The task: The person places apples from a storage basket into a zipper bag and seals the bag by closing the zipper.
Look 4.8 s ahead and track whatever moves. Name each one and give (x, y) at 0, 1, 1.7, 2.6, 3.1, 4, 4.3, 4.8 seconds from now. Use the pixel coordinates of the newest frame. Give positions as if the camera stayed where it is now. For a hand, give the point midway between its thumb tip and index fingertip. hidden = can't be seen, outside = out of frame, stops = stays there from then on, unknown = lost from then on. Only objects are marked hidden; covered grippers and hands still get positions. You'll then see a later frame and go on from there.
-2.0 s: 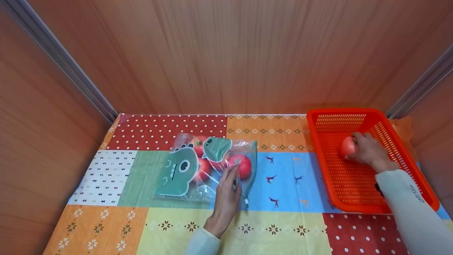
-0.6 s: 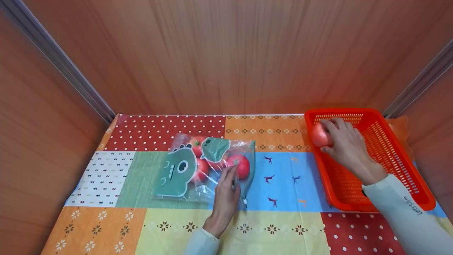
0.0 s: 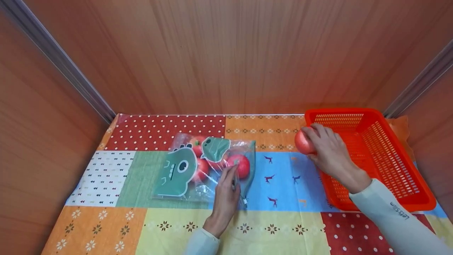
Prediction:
red apple: (305, 142) (281, 158) (263, 171) (255, 172) (248, 171) (242, 175) stops
right hand: (301, 145) (277, 163) (258, 174) (250, 174) (243, 173) (235, 173) stops

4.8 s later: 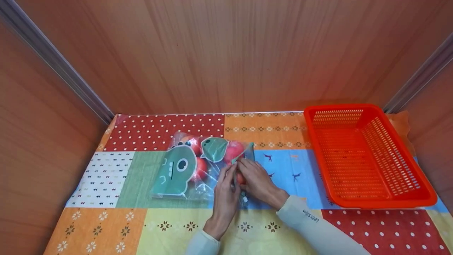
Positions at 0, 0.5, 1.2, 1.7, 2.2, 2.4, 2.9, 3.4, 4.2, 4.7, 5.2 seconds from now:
left hand: (236, 172) (236, 172) (237, 173) (238, 173) (239, 174) (239, 175) (240, 184) (241, 202) (237, 204) stops
right hand: (232, 174) (234, 175) (250, 151) (247, 147) stops

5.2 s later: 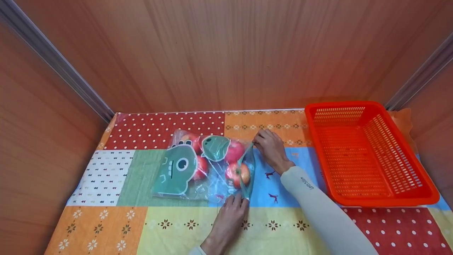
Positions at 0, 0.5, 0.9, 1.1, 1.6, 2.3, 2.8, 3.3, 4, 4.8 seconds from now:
red apple: (239, 174) (237, 175) (237, 174) (237, 174) (235, 172) (230, 167) (229, 163) (227, 164) (227, 163) (235, 159)
clear zipper bag with green dinosaur print: (205, 166) (205, 166) (208, 166) (209, 165) (214, 165) (221, 162) (228, 160) (235, 156) (242, 151) (250, 147)
left hand: (238, 206) (239, 201) (238, 199) (237, 198) (232, 192) (223, 183) (216, 176) (209, 165) (204, 153) (205, 140)
right hand: (248, 143) (252, 144) (254, 144) (256, 143) (261, 141) (266, 139) (273, 136) (280, 133) (291, 127) (307, 120)

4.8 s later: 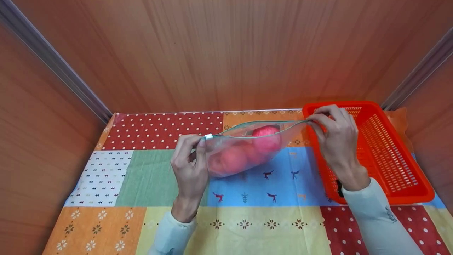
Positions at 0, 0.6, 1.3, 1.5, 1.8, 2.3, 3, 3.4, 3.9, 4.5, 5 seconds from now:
red apple: (234, 159) (242, 161) (253, 166) (254, 166) (257, 165) (258, 165) (257, 167) (257, 167) (256, 169) stops
clear zipper bag with green dinosaur print: (248, 147) (257, 146) (265, 146) (267, 145) (269, 145) stops
left hand: (203, 141) (207, 133) (212, 127) (214, 127) (215, 125) stops
right hand: (304, 120) (316, 117) (330, 112) (333, 111) (338, 109) (338, 110) (333, 113) (286, 120) (246, 121) (221, 123) (217, 125)

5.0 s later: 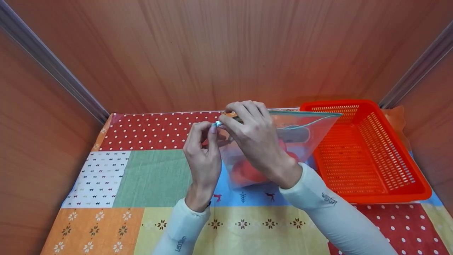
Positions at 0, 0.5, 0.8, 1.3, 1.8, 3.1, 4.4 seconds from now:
left hand: (215, 127) (216, 127) (216, 127) (215, 127) (215, 127) (209, 127) (201, 126)
right hand: (215, 124) (219, 123) (223, 120) (229, 118) (235, 118) (259, 113) (294, 105)

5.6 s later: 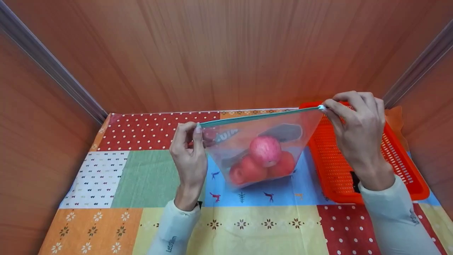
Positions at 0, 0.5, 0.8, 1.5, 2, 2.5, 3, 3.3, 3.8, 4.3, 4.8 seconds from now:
red apple: (252, 169) (251, 173) (250, 183) hidden hidden hidden hidden hidden hidden hidden hidden
clear zipper bag with green dinosaur print: (260, 147) (263, 159) (264, 170) (264, 184) (264, 191) (263, 198) (266, 204) (266, 204) (264, 207) (265, 207) (259, 199)
left hand: (198, 128) (200, 140) (204, 149) (209, 165) (215, 176) (217, 192) (220, 177) (225, 177) (224, 180) (221, 176) (218, 161)
right hand: (319, 105) (329, 131) (331, 150) (316, 186) (305, 207) (301, 222) (302, 197) (293, 179) (284, 178) (282, 175) (281, 162)

